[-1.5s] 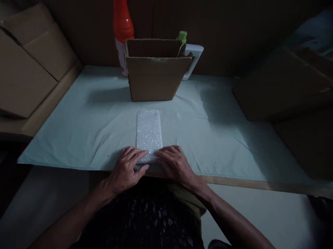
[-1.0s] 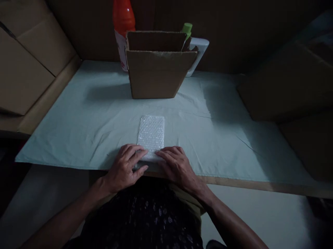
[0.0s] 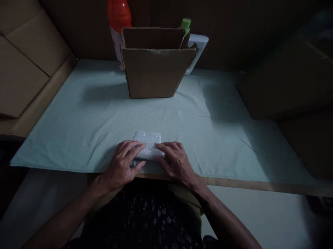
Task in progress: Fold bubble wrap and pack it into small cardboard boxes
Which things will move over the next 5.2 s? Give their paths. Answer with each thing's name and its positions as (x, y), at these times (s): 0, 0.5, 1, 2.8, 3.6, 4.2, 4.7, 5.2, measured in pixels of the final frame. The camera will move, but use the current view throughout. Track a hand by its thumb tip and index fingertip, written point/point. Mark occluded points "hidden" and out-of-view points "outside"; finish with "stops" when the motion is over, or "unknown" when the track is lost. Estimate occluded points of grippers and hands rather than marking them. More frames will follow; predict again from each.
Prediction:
bubble wrap strip: (148, 146) (144, 142) (144, 153) (153, 100) (121, 123) (167, 118) hidden hidden
small cardboard box with red packets: (155, 66) (155, 66) (155, 66) (156, 126) (153, 114) (194, 117) outside hidden
left hand: (143, 157)/(147, 143) (134, 145)/(131, 134) (139, 154)/(132, 137) (111, 145)/(121, 139) (105, 141)/(84, 122) (158, 141)/(152, 123) (243, 138)/(249, 122) (265, 168)/(275, 143)
right hand: (157, 156)/(153, 145) (154, 150)/(150, 144) (157, 159)/(151, 154) (164, 98)/(159, 87) (236, 98)/(229, 95) (210, 141)/(212, 139) (303, 199)/(315, 194) (303, 189)/(329, 185)

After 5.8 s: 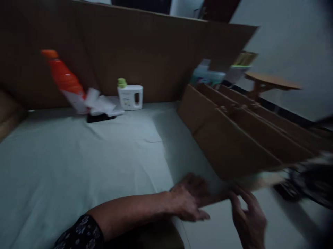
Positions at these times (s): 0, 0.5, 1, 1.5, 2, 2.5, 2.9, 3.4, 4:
small cardboard box with white carton: outside outside outside (6, 173) (73, 157) (57, 148) (49, 149) (72, 139) (95, 124)
left hand: (208, 216)/(212, 195) (103, 211)/(110, 191) unknown
right hand: (229, 190)/(228, 184) (122, 173)/(118, 169) (108, 174)/(106, 170) (107, 177)/(106, 164) (100, 172)/(102, 160) (55, 158)/(68, 134) (53, 166)/(56, 135) (101, 153)/(102, 140) unknown

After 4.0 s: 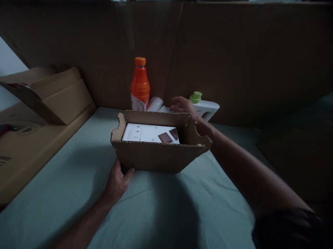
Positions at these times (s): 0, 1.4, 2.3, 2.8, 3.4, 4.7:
bubble wrap strip: hidden hidden (206, 161) (157, 208) (151, 223) (154, 212)
left hand: (132, 166)/(125, 153) (130, 167)/(125, 147) (131, 168)/(125, 145) (127, 175)/(129, 161) outside outside/(158, 231)

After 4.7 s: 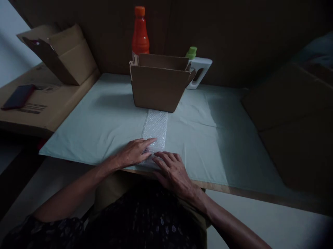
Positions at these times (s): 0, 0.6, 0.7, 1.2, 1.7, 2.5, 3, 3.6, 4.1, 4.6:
small cardboard box with white carton: (159, 84) (159, 84) (159, 84) (159, 84) (159, 84) (159, 84) (159, 84) (159, 84) (163, 89) (154, 113)
bubble wrap strip: (155, 131) (153, 135) (153, 135) (152, 139) (154, 143) (153, 138) (152, 148) (174, 140) (223, 108) (191, 112)
left hand: (149, 151)/(158, 139) (142, 153)/(148, 145) (143, 150)/(147, 142) (143, 152)/(146, 142) (145, 152)/(149, 140) (145, 138)/(143, 129) (149, 146)/(142, 133) (162, 123)/(163, 117) (149, 88)/(152, 90) (140, 116)/(148, 119)
right hand: (155, 169)/(151, 160) (159, 159)/(155, 153) (160, 159)/(155, 153) (159, 159)/(155, 152) (160, 160)/(156, 152) (162, 147)/(157, 140) (164, 159)/(164, 137) (181, 146)/(178, 137) (230, 115)/(229, 105) (186, 108)/(196, 107)

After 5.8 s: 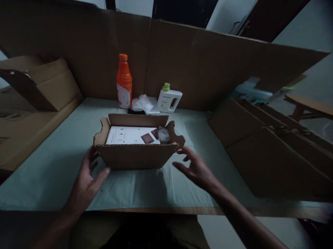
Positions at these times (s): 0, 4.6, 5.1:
small cardboard box with white carton: (138, 145) (223, 122) (223, 122)
small cardboard box with snack bags: (46, 84) (126, 136) (130, 130)
left hand: (109, 165)/(96, 145) (114, 152)/(106, 144) (113, 148)/(110, 145)

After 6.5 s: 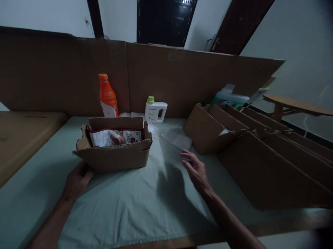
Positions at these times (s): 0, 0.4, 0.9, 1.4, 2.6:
small cardboard box with snack bags: (116, 147) (123, 145) (125, 139) (125, 140) (128, 144)
bubble wrap strip: (176, 140) (176, 140) (176, 140) (168, 135) (154, 199)
left hand: (92, 170)/(92, 164) (98, 169)/(97, 160) (103, 173)/(101, 154) (100, 169)/(100, 159) (108, 172)/(101, 154)
right hand: (182, 160)/(179, 155) (143, 160)/(143, 150) (149, 156)/(147, 150) (169, 136)/(171, 136) (147, 159)/(147, 151)

